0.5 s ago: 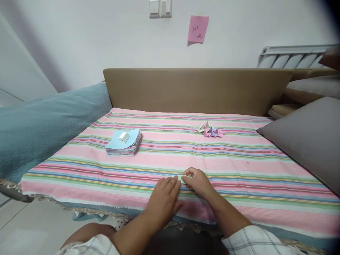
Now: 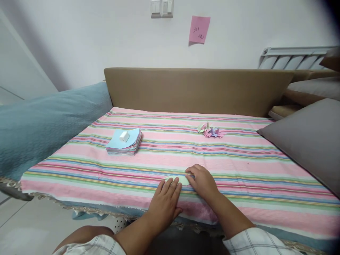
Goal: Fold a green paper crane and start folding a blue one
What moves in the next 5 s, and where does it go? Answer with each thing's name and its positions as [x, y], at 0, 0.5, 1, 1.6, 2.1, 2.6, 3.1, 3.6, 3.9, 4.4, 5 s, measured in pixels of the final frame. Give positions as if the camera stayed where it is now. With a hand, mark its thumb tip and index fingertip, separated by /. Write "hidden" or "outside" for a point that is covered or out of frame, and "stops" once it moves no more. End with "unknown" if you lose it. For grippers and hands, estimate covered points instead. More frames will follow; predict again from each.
light green origami paper: [181, 181] [178, 180] [173, 179] [172, 180] [172, 180] [176, 180] [175, 181] [172, 180] [177, 180] [181, 180] [173, 180]
left hand: [183, 209]/[183, 184] [182, 208]/[182, 184] [167, 180]/[168, 178] [165, 175]/[163, 179] [163, 176]/[161, 179] [176, 201]/[178, 184] [177, 202]/[178, 185] [170, 202]/[169, 183] [179, 205]/[178, 181] [178, 205]/[180, 183] [166, 203]/[168, 181]
right hand: [187, 176]/[185, 174] [180, 175]/[179, 178] [179, 175]/[180, 178] [179, 175]/[181, 178] [180, 176]/[181, 178] [179, 176]/[180, 177] [178, 185]/[173, 178] [177, 201]/[176, 181] [176, 201]/[176, 181] [184, 199]/[185, 180] [179, 202]/[179, 182]

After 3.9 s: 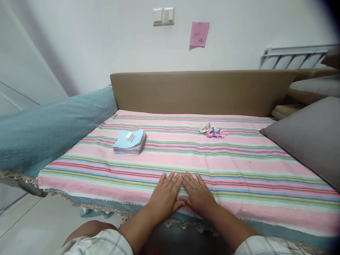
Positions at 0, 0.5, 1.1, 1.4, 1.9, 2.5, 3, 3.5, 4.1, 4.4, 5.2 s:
left hand: [181, 200]/[180, 178] [180, 201]/[182, 181] [169, 199]/[171, 178] [170, 187]/[173, 182] [176, 197]/[181, 181] [176, 197]/[181, 182] [176, 197]/[179, 185] [176, 192]/[180, 180] [180, 188]/[180, 181] [181, 187]/[180, 182] [179, 179]/[177, 181]
right hand: [179, 197]/[178, 178] [186, 195]/[187, 178] [181, 198]/[181, 179] [181, 192]/[180, 179] [190, 186]/[181, 181] [183, 185]/[182, 184] [184, 184]/[182, 183] [186, 187]/[180, 181] [184, 190]/[182, 183] [182, 185]/[182, 184] [182, 179]/[182, 180]

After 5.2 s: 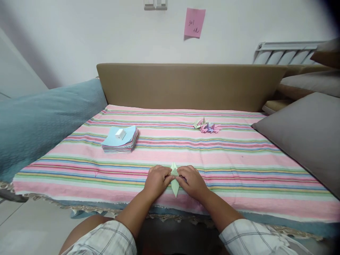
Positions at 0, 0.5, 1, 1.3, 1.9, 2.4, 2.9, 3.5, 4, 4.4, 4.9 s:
left hand: [174, 177]/[171, 179] [173, 176]/[172, 177] [172, 175]/[171, 180] [172, 174]/[170, 177] [172, 174]/[172, 172] [172, 173]/[174, 170] [172, 181]/[178, 177] [171, 182]/[177, 178] [170, 182]/[178, 177] [170, 179]/[174, 175] [170, 173]/[175, 163]
right hand: [176, 177]/[177, 178] [178, 173]/[178, 177] [177, 173]/[179, 178] [177, 172]/[180, 176] [177, 172]/[179, 174] [177, 173]/[175, 170] [178, 174]/[174, 170] [181, 170]/[174, 164] [182, 176]/[174, 175] [178, 173]/[174, 172] [178, 173]/[176, 171]

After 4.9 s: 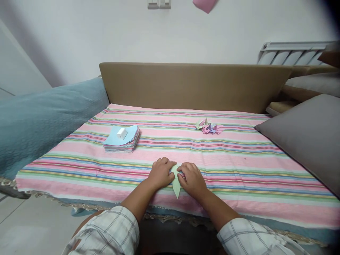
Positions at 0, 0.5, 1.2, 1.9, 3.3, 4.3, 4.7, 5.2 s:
light green origami paper: [176, 181] [176, 182] [176, 182] [176, 181] [173, 178] [177, 180] [175, 173] [175, 172]
left hand: [171, 174]/[176, 164] [171, 174]/[176, 169] [174, 174]/[175, 175] [173, 184]/[178, 181] [173, 173]/[167, 171] [174, 184]/[174, 184] [174, 181]/[173, 185] [174, 178]/[171, 184]
right hand: [179, 174]/[177, 172] [179, 174]/[178, 172] [180, 173]/[177, 171] [181, 173]/[174, 164] [175, 173]/[179, 171] [181, 188]/[179, 183] [179, 178]/[180, 182] [178, 176]/[180, 179]

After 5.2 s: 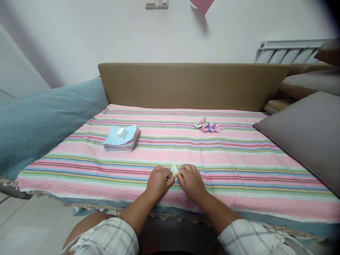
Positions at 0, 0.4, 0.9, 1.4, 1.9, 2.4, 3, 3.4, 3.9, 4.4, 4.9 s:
left hand: [174, 176]/[170, 182] [172, 176]/[171, 181] [172, 176]/[170, 177] [172, 177]/[174, 171] [172, 177]/[173, 171] [172, 177]/[176, 169] [171, 176]/[170, 167] [171, 177]/[170, 171] [172, 171]/[165, 165] [172, 172]/[168, 167] [175, 175]/[170, 169]
right hand: [178, 174]/[179, 177] [179, 176]/[179, 179] [179, 176]/[179, 175] [178, 176]/[175, 170] [179, 176]/[177, 172] [183, 182]/[176, 181] [179, 180]/[177, 181] [179, 176]/[175, 168] [177, 170]/[177, 167] [177, 171]/[177, 171] [175, 171]/[174, 173]

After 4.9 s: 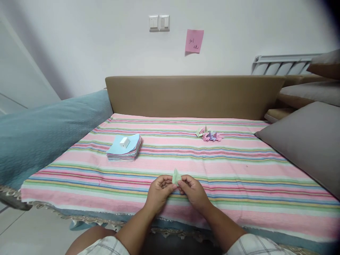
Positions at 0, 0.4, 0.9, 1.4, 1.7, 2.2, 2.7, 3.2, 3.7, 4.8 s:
left hand: [178, 186]/[173, 180] [176, 187]/[175, 180] [178, 185]/[175, 181] [177, 184]/[176, 183] [177, 185]/[173, 179] [176, 182]/[174, 181] [180, 186]/[177, 185] [177, 182]/[174, 188] [180, 183]/[179, 185] [177, 185]/[179, 184]
right hand: [178, 181]/[178, 184] [180, 181]/[179, 185] [177, 182]/[177, 184] [178, 182]/[175, 183] [178, 183]/[176, 185] [176, 187]/[177, 187] [173, 189]/[176, 191] [172, 190]/[177, 197] [176, 182]/[176, 190] [179, 184]/[180, 179]

